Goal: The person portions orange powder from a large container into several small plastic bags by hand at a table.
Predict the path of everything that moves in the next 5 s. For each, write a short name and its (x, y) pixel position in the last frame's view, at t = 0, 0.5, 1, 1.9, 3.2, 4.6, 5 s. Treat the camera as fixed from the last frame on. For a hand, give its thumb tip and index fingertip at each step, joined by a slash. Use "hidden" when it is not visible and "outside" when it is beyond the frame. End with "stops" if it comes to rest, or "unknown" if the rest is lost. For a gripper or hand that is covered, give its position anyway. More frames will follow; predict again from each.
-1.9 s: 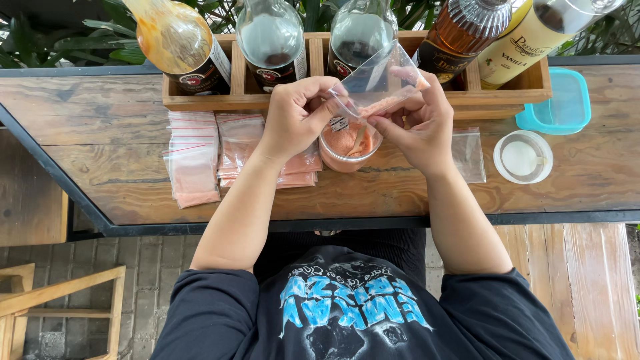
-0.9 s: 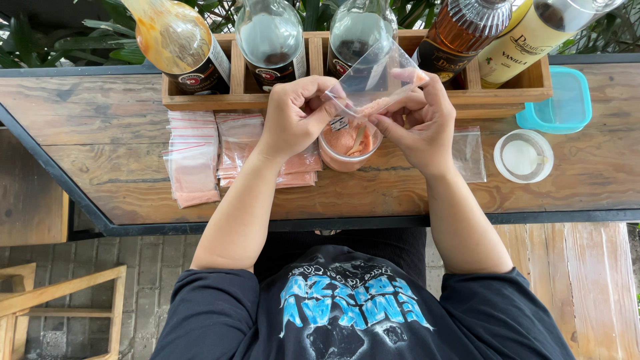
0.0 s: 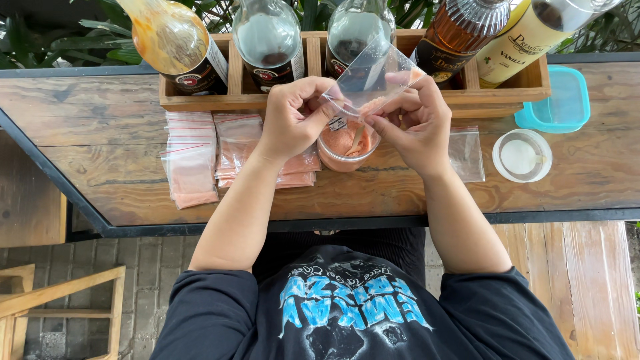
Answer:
right hand: (359, 116)/(386, 87) (356, 115)/(385, 94) (362, 116)/(387, 93) (382, 106)/(403, 100) (379, 114)/(393, 109) (368, 113)/(378, 113) (375, 109)/(387, 99)

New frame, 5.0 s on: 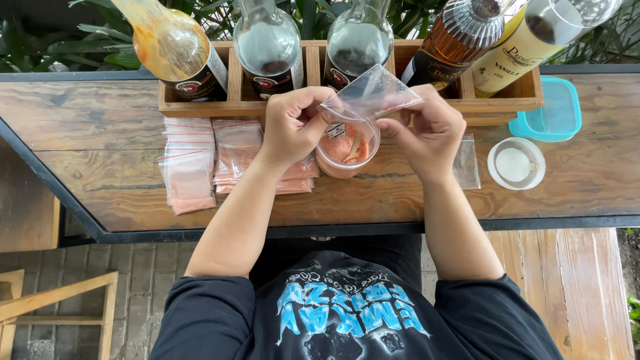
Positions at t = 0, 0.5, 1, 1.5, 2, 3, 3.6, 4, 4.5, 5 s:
small clear zip bag: (372, 96) (374, 103) (354, 105) (368, 90) (371, 90) (367, 101) (368, 95) (370, 98) (362, 79) (363, 76)
left hand: (342, 104)/(342, 106) (340, 109)/(342, 110) (335, 111)/(341, 113) (340, 109)/(343, 108) (342, 112)/(344, 111) (343, 111)/(344, 111) (342, 117)/(345, 115) (331, 115)/(342, 112) (344, 107)/(343, 105) (339, 105)/(339, 104)
right hand: (374, 116)/(386, 107) (368, 121)/(396, 75) (375, 97)/(375, 93) (360, 125)/(372, 113) (352, 116)/(370, 102) (374, 110)/(384, 94) (356, 114)/(368, 114) (369, 117)/(378, 83) (365, 108)/(389, 88) (366, 110)/(379, 94)

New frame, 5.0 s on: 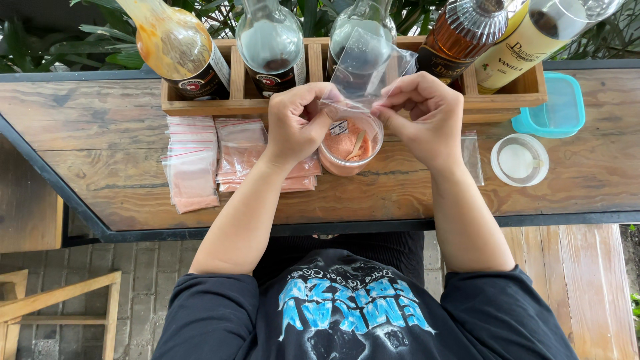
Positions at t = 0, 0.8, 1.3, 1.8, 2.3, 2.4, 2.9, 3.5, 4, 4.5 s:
small clear zip bag: (367, 72) (362, 100) (367, 96) (384, 78) (394, 110) (416, 102) (514, 125) (450, 154) (449, 155) (461, 152)
left hand: (343, 101)/(343, 101) (334, 111)/(344, 113) (339, 107)/(345, 91) (320, 101)/(348, 103) (367, 111)/(367, 111) (390, 102)/(387, 97) (528, 99)/(520, 106) (451, 134)/(444, 139) (450, 134)/(446, 135) (468, 135)/(461, 137)
right hand: (370, 106)/(383, 90) (390, 88)/(386, 80) (387, 74)/(396, 74) (412, 67)/(420, 70) (402, 90)/(411, 91) (439, 90)/(446, 93) (553, 127)/(557, 149) (473, 165)/(483, 180) (481, 163)/(495, 174) (496, 162)/(500, 155)

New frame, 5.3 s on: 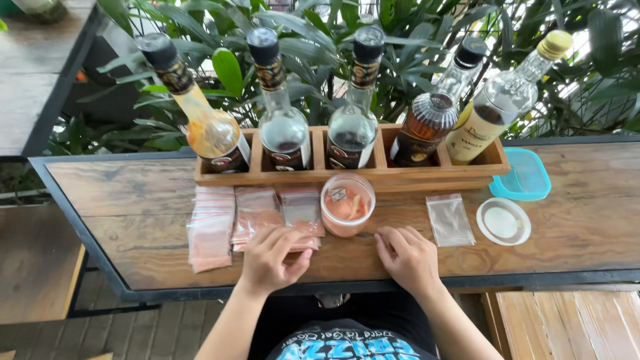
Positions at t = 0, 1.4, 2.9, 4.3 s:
left hand: (310, 250)/(303, 236) (307, 247)/(308, 248) (206, 245)/(203, 238) (193, 247)/(184, 246)
right hand: (378, 235)/(378, 233) (370, 238)/(379, 247) (256, 249)/(263, 241) (200, 227)/(212, 226)

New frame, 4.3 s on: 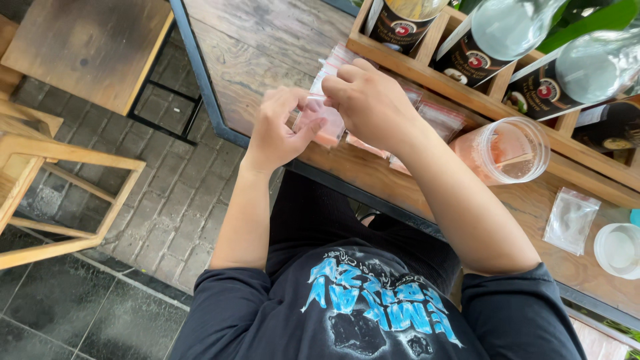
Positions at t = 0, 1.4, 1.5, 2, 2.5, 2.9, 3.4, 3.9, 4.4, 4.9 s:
small clear zip bag with orange powder: (320, 118) outside outside outside outside outside (602, 124) outside outside outside
left hand: (326, 119)/(313, 113) outside outside outside outside outside outside/(614, 96) outside outside/(634, 112) outside/(611, 106)
right hand: (330, 98)/(348, 105) outside outside outside outside outside outside outside (633, 110)/outside outside

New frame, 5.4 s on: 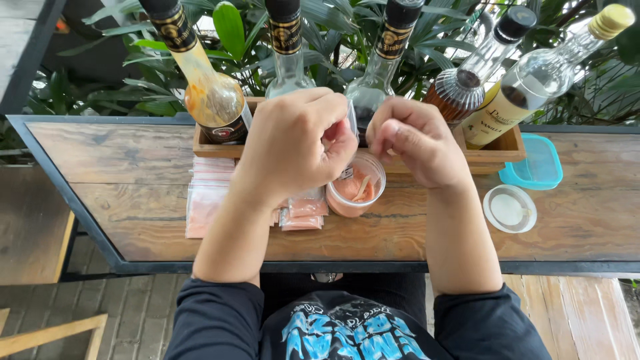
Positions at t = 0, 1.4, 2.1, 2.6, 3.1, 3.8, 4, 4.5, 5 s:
small clear zip bag with orange powder: (352, 120) (397, 143) (383, 150) (379, 152) (379, 146) (380, 142) stops
left hand: (342, 125)/(329, 138) (362, 143)/(363, 142) (357, 146)/(353, 142) (346, 143)/(345, 150) stops
right hand: (379, 125)/(372, 144) (417, 146)/(412, 143) (399, 148)/(398, 145) (397, 152)/(399, 149) (401, 148)/(405, 142) (394, 158)/(407, 134) (395, 152)/(410, 137) (382, 160)/(391, 148) (384, 159)/(391, 149)

